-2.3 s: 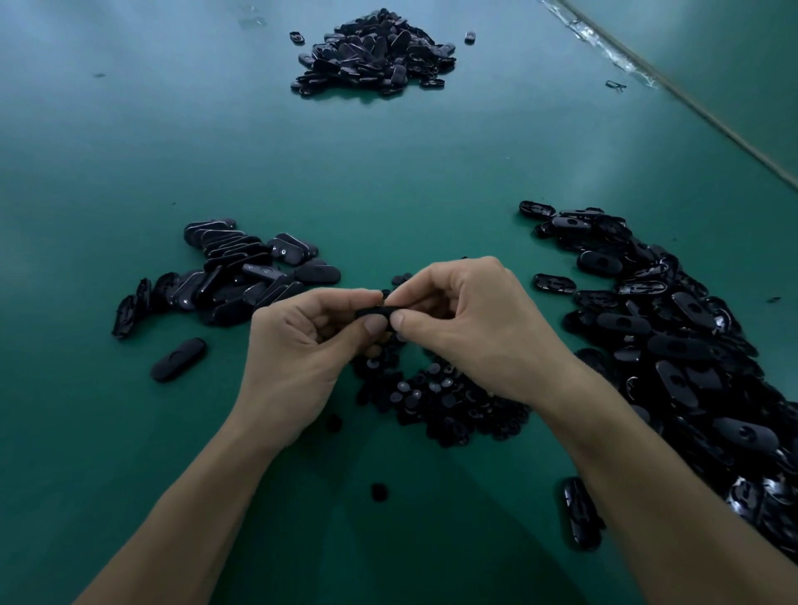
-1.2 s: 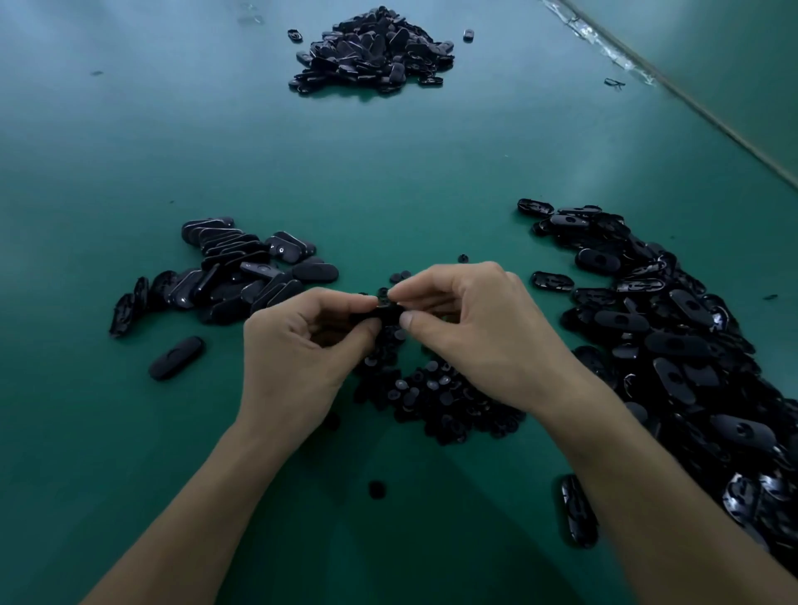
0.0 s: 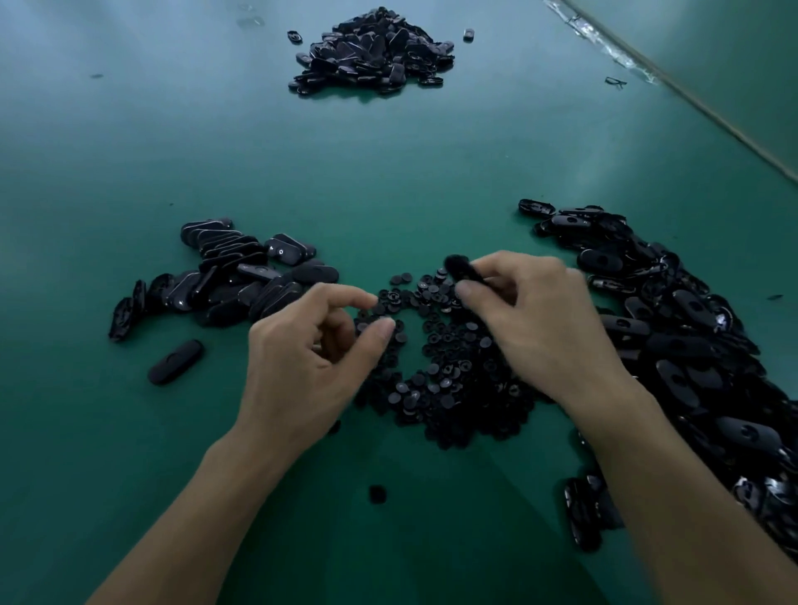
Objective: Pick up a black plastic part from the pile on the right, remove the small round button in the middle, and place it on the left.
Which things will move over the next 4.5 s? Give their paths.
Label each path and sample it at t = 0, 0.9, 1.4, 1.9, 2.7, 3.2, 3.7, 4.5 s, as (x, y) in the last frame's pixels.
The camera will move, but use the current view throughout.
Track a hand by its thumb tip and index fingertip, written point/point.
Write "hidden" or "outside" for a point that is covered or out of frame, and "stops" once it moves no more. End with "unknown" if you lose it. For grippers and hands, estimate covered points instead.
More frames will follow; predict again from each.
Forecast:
black oval plastic part: (465, 272) (376, 308) (367, 302) (365, 301) (360, 301) (366, 307) (365, 314) (365, 321)
left hand: (385, 315)/(374, 303) (359, 304)/(365, 284) (352, 300)/(358, 284) (350, 301)/(353, 285) (349, 300)/(349, 288) (363, 312)/(360, 296) (373, 322)/(369, 306) (382, 324)/(374, 309)
right hand: (458, 281)/(452, 280) (399, 297)/(391, 290) (424, 317)/(414, 315) (419, 313)/(412, 308) (426, 279)/(416, 295) (386, 307)/(372, 298) (387, 307)/(376, 307) (395, 316)/(370, 312)

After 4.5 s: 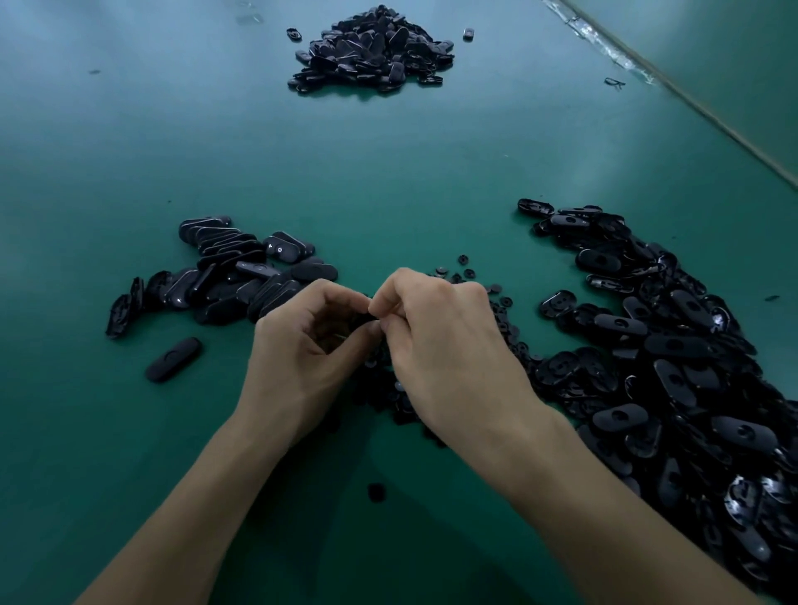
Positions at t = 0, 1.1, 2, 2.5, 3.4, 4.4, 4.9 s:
black oval plastic part: (365, 318) (373, 313) (299, 301) (283, 298) hidden (278, 295) hidden
black oval plastic part: hidden hidden hidden hidden (556, 278) (394, 298) (360, 303)
left hand: (382, 322)/(374, 307) (374, 327)/(371, 301) (311, 286)/(307, 280) (302, 289)/(294, 278) (324, 303)/(312, 316) (375, 305)/(373, 293) (374, 310)/(358, 275)
right hand: (395, 314)/(370, 309) (386, 316)/(376, 311) (458, 303)/(465, 265) (457, 289)/(463, 283) (552, 281)/(537, 272) (381, 304)/(385, 295) (386, 299)/(374, 294)

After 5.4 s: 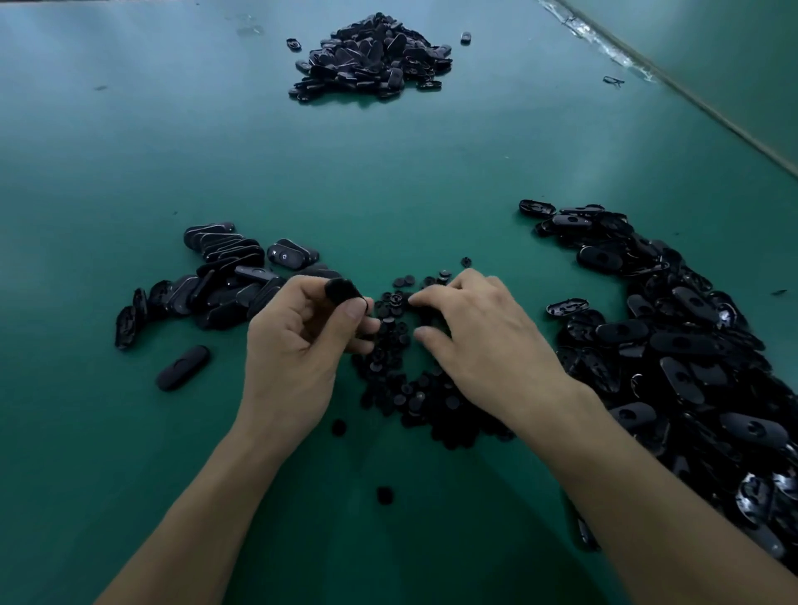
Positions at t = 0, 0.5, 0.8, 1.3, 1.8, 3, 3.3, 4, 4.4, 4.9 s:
black oval plastic part: (344, 296) (355, 290) (361, 298) (361, 300) (368, 305) (367, 319) (365, 319) (368, 315) (367, 312) (371, 309)
left hand: (359, 297)/(357, 294) (359, 304)/(350, 251) (361, 307)/(361, 277) (363, 308)/(358, 284) (370, 313)/(369, 287) (384, 326)/(381, 303) (384, 325)/(381, 303) (381, 325)/(380, 300) stops
right hand: (414, 319)/(409, 287) (411, 327)/(412, 322) (410, 320)/(413, 328) (421, 308)/(431, 317) (407, 329)/(403, 317) (382, 317)/(373, 310) (377, 315)/(370, 307) (394, 309)/(375, 305) (390, 308)/(370, 303) (394, 305)/(375, 295)

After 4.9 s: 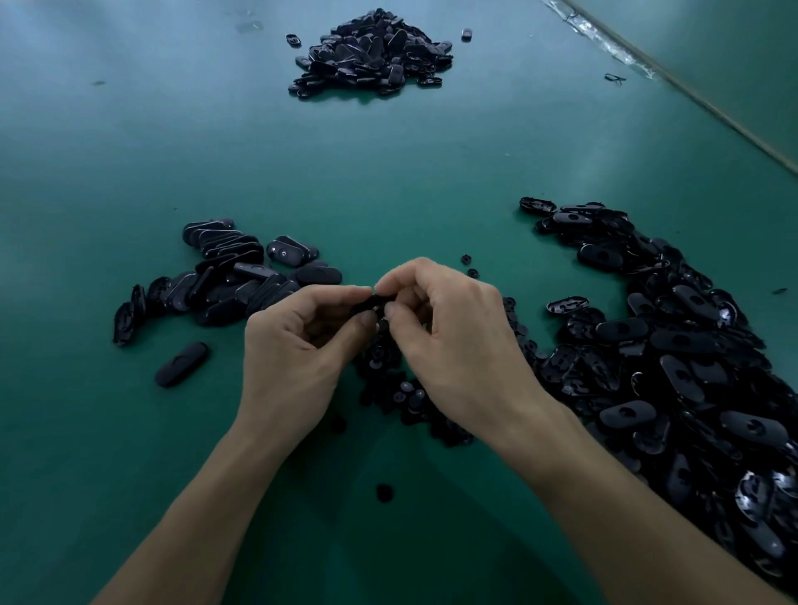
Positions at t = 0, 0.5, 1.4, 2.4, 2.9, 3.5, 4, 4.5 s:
black oval plastic part: (370, 304) (363, 302) (367, 314) (374, 313) (373, 319) (298, 270) (285, 288) (293, 291)
left hand: (376, 318)/(374, 293) (369, 313)/(367, 288) (378, 325)/(379, 304) (379, 328)/(375, 304) (381, 329)/(375, 311) (308, 270)/(301, 246) (294, 279)/(281, 266) (327, 289)/(325, 300)
right hand: (394, 300)/(375, 290) (387, 299)/(366, 292) (389, 304)/(388, 306) (386, 314)/(377, 311) (391, 318)/(377, 312) (534, 292)/(531, 264) (539, 305)/(534, 274) (552, 308)/(532, 289)

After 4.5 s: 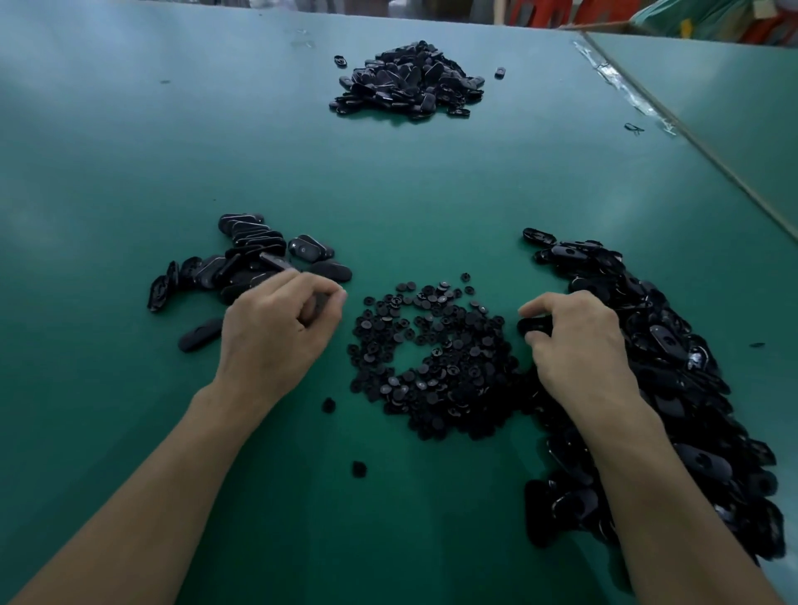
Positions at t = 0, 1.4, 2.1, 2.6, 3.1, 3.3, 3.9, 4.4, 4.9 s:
black oval plastic part: (539, 326) (380, 317) (368, 310) (371, 310) (370, 311) (372, 313) (372, 310) (372, 316) (374, 320)
left hand: (335, 286)/(332, 295) (380, 315)/(386, 315) (359, 307)/(370, 292) (363, 308)/(373, 293) (362, 310)/(372, 293) (364, 310)/(372, 296) (364, 312)/(371, 296) (370, 320)/(374, 306) (380, 338)/(383, 315)
right hand: (537, 331)/(521, 312) (388, 331)/(389, 320) (422, 325)/(418, 314) (436, 324)/(424, 316) (437, 323)/(422, 304) (430, 319)/(422, 297) (396, 308)/(379, 296) (391, 324)/(378, 320) (390, 321)/(395, 321)

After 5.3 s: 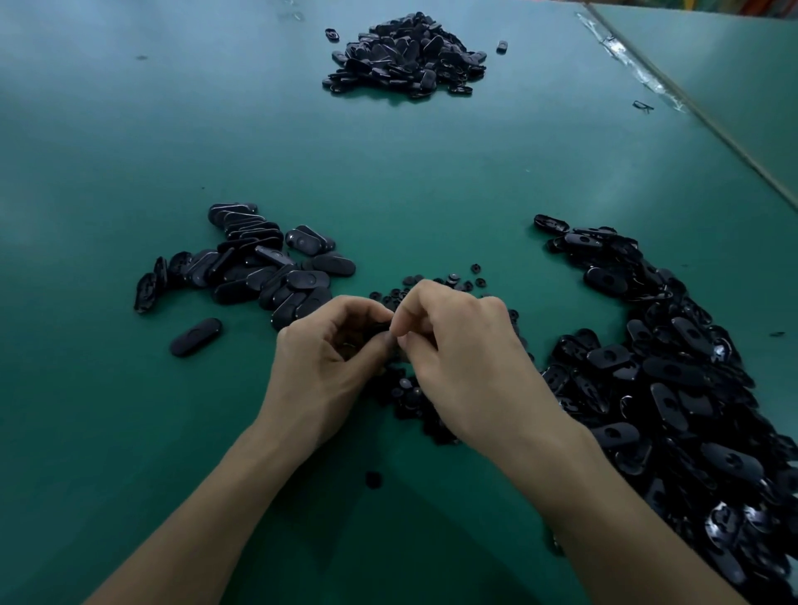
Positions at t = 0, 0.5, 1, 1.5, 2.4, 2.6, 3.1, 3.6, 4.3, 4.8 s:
black oval plastic part: (382, 328) (390, 325) (390, 327) (372, 306) (310, 286) (318, 283) stops
black oval plastic part: hidden hidden hidden hidden hidden hidden (562, 296) (528, 281) (385, 309) (415, 305)
left hand: (393, 335)/(394, 320) (393, 336)/(393, 310) (393, 339)/(390, 315) (361, 308)/(364, 287) (311, 293)/(305, 277) (307, 293)/(300, 268) (337, 309)/(341, 311) (376, 328)/(380, 330) (382, 317)/(381, 296) (382, 311)/(376, 298)
right hand: (405, 327)/(394, 331) (404, 326)/(395, 315) (405, 326)/(395, 321) (469, 294)/(458, 275) (533, 293)/(552, 260) (541, 292)/(556, 264) (560, 302)/(556, 277) (530, 283)/(529, 252) (392, 328)/(394, 313) (428, 299)/(424, 291)

